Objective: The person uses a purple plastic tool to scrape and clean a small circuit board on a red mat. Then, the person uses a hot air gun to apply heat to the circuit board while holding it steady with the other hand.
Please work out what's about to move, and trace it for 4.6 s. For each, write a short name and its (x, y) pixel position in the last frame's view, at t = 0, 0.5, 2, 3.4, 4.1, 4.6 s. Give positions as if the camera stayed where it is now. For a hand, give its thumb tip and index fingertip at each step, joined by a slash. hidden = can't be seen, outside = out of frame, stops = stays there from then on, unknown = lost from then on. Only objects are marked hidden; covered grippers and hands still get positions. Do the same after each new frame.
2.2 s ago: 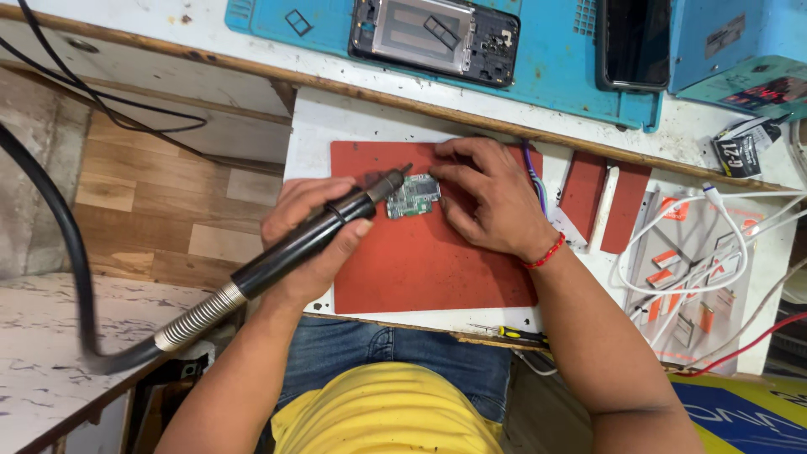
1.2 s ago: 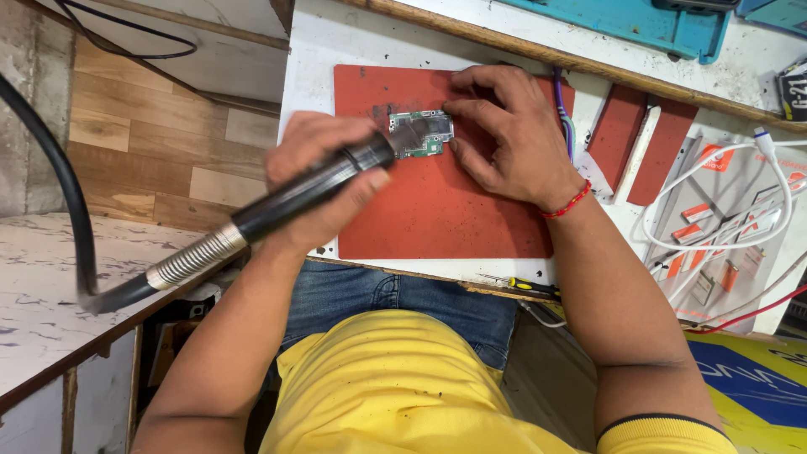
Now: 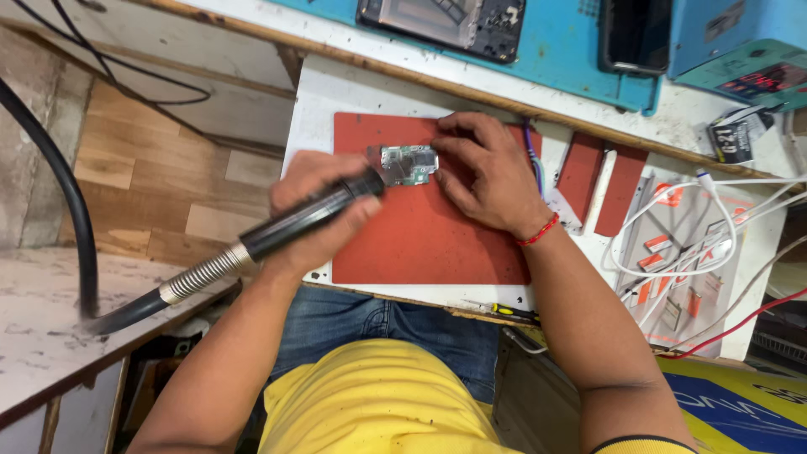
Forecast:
left hand: (378, 204)/(360, 168) (379, 205)/(363, 168) (383, 216)/(368, 176) (369, 212)/(347, 168) (376, 205)/(360, 168) (377, 220)/(358, 180)

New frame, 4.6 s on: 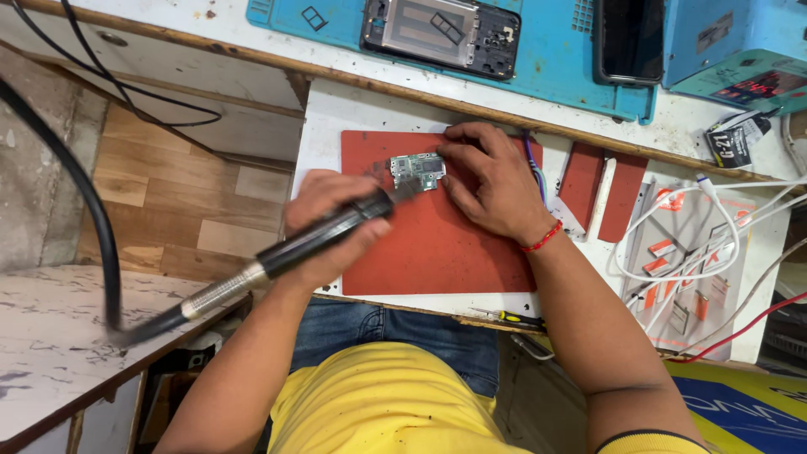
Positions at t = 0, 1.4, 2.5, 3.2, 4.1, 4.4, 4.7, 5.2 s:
black hot air gun: (319, 236) (315, 231) (311, 222) (301, 222) (317, 236) (309, 222) stops
left hand: (389, 227)/(371, 189) (385, 218)/(368, 185) (379, 203)/(363, 171) (362, 194)/(344, 169) (389, 224)/(374, 186) (379, 208)/(363, 175) (369, 197)/(349, 168) (371, 200)/(352, 168)

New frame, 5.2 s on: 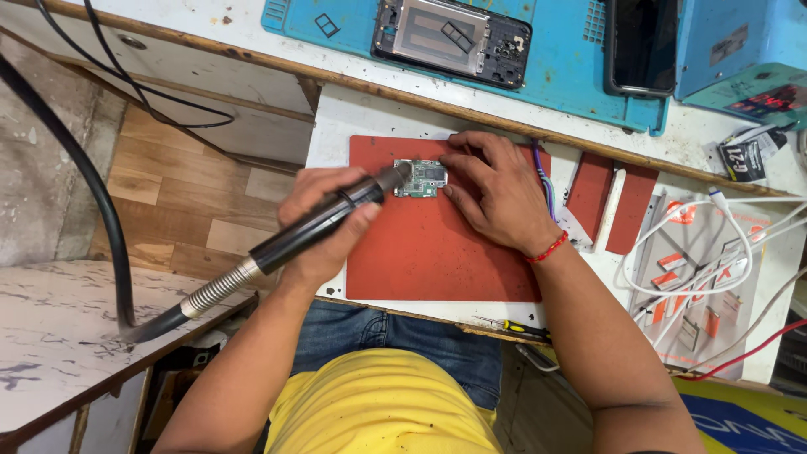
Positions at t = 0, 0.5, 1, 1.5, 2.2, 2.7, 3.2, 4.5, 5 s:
black hot air gun: (311, 227) (310, 237) (311, 231) (314, 232) (319, 231) (324, 239) (325, 237) (324, 251) (310, 246)
left hand: (376, 208)/(357, 175) (377, 219)/(361, 183) (384, 217)/(367, 183) (383, 218)/(366, 181) (390, 220)/(373, 183) (392, 230)/(376, 194) (393, 226)/(376, 189) (390, 241)/(372, 211) (378, 236)/(366, 205)

